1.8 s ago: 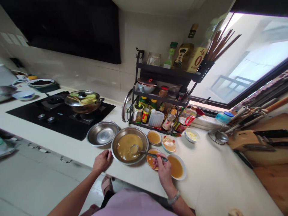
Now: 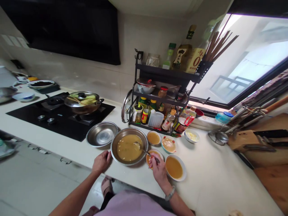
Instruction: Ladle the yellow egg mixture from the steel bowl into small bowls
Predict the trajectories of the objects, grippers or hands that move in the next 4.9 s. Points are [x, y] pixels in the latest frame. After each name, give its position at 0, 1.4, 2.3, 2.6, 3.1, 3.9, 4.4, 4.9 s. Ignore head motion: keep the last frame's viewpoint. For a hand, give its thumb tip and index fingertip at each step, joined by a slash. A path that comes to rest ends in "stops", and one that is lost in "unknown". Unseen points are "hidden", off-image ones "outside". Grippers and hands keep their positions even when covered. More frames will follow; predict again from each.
steel ladle with dark handle: [146, 152] [184, 152] [144, 153] [147, 152] [171, 152] [173, 148] [128, 149] [124, 148]
right hand: [153, 157]/[150, 155] [191, 165]/[189, 160] [153, 155]/[151, 153] [158, 154]/[157, 154] [183, 156]/[183, 155] [180, 168]/[176, 162] [133, 155]/[135, 154] [129, 153]/[135, 154]

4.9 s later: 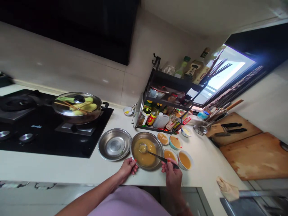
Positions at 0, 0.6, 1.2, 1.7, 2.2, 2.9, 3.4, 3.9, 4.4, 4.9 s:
steel ladle with dark handle: [156, 155] [135, 149] [149, 154] [154, 154] [145, 150] [152, 152] [152, 155] [151, 150] [138, 148] [153, 152]
right hand: [168, 160]/[168, 159] [143, 156]/[140, 153] [157, 160]/[156, 158] [164, 158]/[164, 157] [156, 153]/[155, 151] [158, 159]/[156, 156] [163, 159]/[163, 157] [162, 154]/[162, 152] [146, 159]/[142, 156] [161, 158]/[161, 155]

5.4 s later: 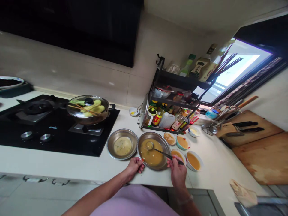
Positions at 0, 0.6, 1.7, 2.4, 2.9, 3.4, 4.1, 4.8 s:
steel ladle with dark handle: [162, 152] [148, 149] [160, 153] [145, 148] [157, 154] [160, 155] [143, 149] [132, 154]
left hand: [146, 159]/[143, 164] [146, 159]/[143, 163] [146, 159]/[143, 164] [145, 159]/[143, 163] [146, 158]/[142, 163] [146, 159]/[143, 164] [140, 161]/[136, 167] [129, 159]/[132, 158]
right hand: [173, 156]/[173, 155] [158, 153]/[157, 151] [172, 157]/[172, 156] [154, 157]/[150, 154] [165, 162]/[163, 159] [172, 159]/[172, 159] [151, 155]/[146, 153] [137, 168]/[129, 164]

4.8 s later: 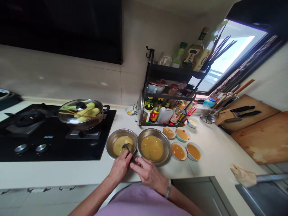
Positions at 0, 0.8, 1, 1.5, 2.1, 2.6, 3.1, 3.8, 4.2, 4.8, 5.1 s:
steel ladle with dark handle: [131, 154] [139, 146] [142, 146] [136, 147] [125, 145] [107, 151] [119, 148] [139, 144] [135, 145] [117, 143] [115, 146]
left hand: [129, 159]/[132, 157] [140, 146]/[140, 145] [143, 146]/[143, 145] [133, 144]/[133, 146] [121, 144]/[121, 144] [109, 151]/[108, 149] [118, 148]/[119, 146] [140, 145]/[141, 146] [131, 142]/[132, 144] [114, 141]/[115, 141] [115, 149]/[116, 146]
right hand: [137, 168]/[129, 165] [166, 160]/[167, 166] [164, 162]/[164, 166] [161, 161]/[162, 166] [161, 161]/[161, 165] [156, 162]/[157, 167] [158, 160]/[160, 165] [161, 161]/[162, 164] stops

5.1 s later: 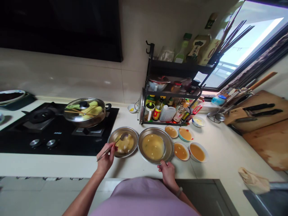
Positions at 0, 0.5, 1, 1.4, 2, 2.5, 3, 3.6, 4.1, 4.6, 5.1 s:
steel ladle with dark handle: [114, 144] [135, 144] [136, 144] [131, 142] [117, 145] [136, 144] [136, 143] [119, 141] [119, 143] [139, 143] [134, 142]
left hand: [114, 147]/[115, 144] [135, 145]/[136, 145] [134, 140]/[134, 141] [127, 139]/[128, 140] [116, 148]/[117, 146] [137, 144]/[138, 144] [133, 139]/[134, 141] [115, 139]/[116, 139] [120, 146]/[121, 143] [140, 142]/[141, 143] [130, 138]/[131, 140]

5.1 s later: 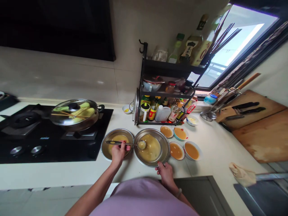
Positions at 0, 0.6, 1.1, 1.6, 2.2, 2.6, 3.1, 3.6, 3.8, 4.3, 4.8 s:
steel ladle with dark handle: [129, 145] [107, 144] [124, 143] [135, 144] [124, 144] [107, 146] [124, 145] [136, 146] [134, 146] [123, 144] [109, 147]
left hand: [125, 141]/[126, 142] [106, 144]/[107, 143] [122, 145]/[124, 143] [132, 140]/[134, 142] [120, 142]/[121, 142] [106, 145]/[107, 145] [124, 147]/[126, 144] [133, 142]/[134, 144] [130, 142]/[131, 144] [119, 141]/[120, 142] [109, 148]/[110, 145]

